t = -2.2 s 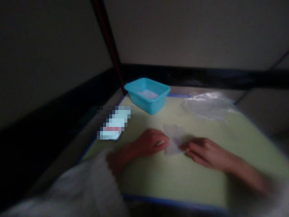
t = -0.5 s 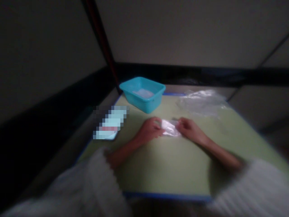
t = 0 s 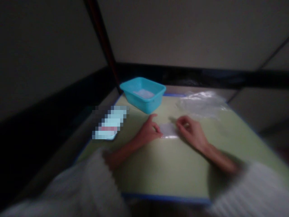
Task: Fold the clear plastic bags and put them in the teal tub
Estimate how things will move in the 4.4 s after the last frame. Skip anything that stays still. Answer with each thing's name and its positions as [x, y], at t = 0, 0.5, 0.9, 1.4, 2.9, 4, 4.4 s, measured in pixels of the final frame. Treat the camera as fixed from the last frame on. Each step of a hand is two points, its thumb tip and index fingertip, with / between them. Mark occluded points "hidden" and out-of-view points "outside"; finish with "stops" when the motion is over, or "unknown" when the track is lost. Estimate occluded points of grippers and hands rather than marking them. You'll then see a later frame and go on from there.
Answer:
left hand: [162, 136]/[158, 117] [163, 137]/[159, 119] [161, 135]/[161, 122] [170, 146]/[170, 128] [167, 146]/[168, 129] [166, 145]/[165, 126] [159, 139]/[164, 126]
right hand: [177, 126]/[176, 122] [164, 151]/[165, 130] unknown

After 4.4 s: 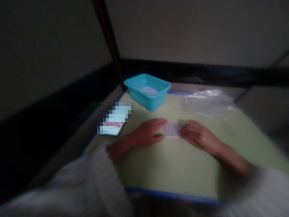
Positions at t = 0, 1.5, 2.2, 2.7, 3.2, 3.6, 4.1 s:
left hand: [162, 136]/[167, 123] [170, 133]/[169, 135] [170, 129]/[173, 127] [169, 131]/[171, 128] [170, 135]/[173, 124] [171, 135]/[173, 121] [171, 132]/[169, 116]
right hand: [183, 138]/[179, 138] [183, 129]/[189, 125] [181, 130]/[176, 128] [179, 133]/[176, 130] [179, 136]/[176, 127] [179, 137]/[176, 125] [179, 135]/[176, 125]

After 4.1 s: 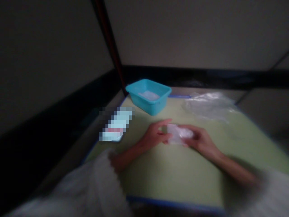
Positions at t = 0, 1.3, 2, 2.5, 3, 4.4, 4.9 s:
folded clear plastic bag: [179, 134] [179, 133] [202, 101] [193, 98] [196, 97] [192, 106] [189, 108]
teal plastic tub: [149, 97] [149, 96] [178, 111] [184, 121] [186, 123] [190, 124] [190, 124]
left hand: [173, 137]/[171, 120] [147, 100]/[144, 103] [157, 117]/[156, 115] [161, 123]/[161, 124] [161, 125]/[163, 125] [165, 126]/[164, 128] [165, 125]/[163, 128]
right hand: [182, 140]/[178, 129] [179, 136]/[174, 127] [201, 100]/[198, 95] [201, 97]/[194, 93] [201, 95]/[199, 79] [194, 107]/[186, 94] [194, 107]/[188, 96]

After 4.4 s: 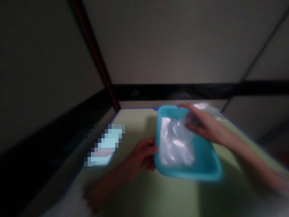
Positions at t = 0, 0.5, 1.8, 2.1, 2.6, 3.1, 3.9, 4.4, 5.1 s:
folded clear plastic bag: [186, 125] [184, 128] [181, 135] [183, 137] [181, 138] [181, 139] [145, 116] stops
teal plastic tub: [186, 143] [186, 143] [187, 145] [189, 148] [187, 147] [186, 147] [187, 148] [185, 145] [145, 116]
right hand: [187, 124]/[178, 112] [187, 124]/[180, 113] [185, 134]/[178, 134] [184, 141]/[180, 136] [185, 136]/[178, 135] [188, 138]/[179, 139] [198, 142]/[192, 149] [205, 137]/[198, 146] [200, 125]/[196, 122]

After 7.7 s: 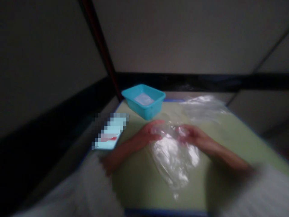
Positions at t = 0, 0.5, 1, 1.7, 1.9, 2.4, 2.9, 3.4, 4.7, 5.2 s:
large clear plastic bag: [174, 152] [180, 140] [178, 139] [176, 149] [176, 150] [179, 156] [180, 162] [176, 166] [176, 157] [177, 157]
left hand: [163, 138]/[164, 123] [160, 132]/[161, 124] [155, 127]/[155, 123] [171, 149]/[174, 142] [166, 142]/[165, 134] [162, 140]/[164, 136] [161, 136]/[162, 127] [161, 136]/[162, 129] [165, 143]/[162, 130] [164, 144]/[162, 130]
right hand: [178, 139]/[176, 132] [189, 131]/[187, 126] [180, 140]/[174, 135] [180, 154]/[172, 159] [180, 153]/[172, 158] [177, 147]/[168, 136] [179, 163]/[167, 144] [181, 168]/[165, 154] [168, 144]/[163, 131] [176, 143]/[173, 128]

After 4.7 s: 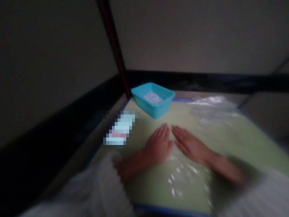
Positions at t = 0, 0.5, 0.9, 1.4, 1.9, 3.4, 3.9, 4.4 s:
left hand: [172, 143]/[170, 129] [172, 143]/[169, 130] [172, 143]/[169, 130] [170, 134]/[169, 123] [181, 152]/[176, 133] [193, 179]/[188, 148] [191, 187]/[186, 145] [197, 195]/[192, 152]
right hand: [175, 144]/[171, 130] [183, 143]/[180, 128] [192, 141]/[191, 126] [182, 148]/[177, 131] [177, 147]/[172, 130] [183, 164]/[176, 133] [204, 166]/[190, 131] [196, 147]/[188, 125]

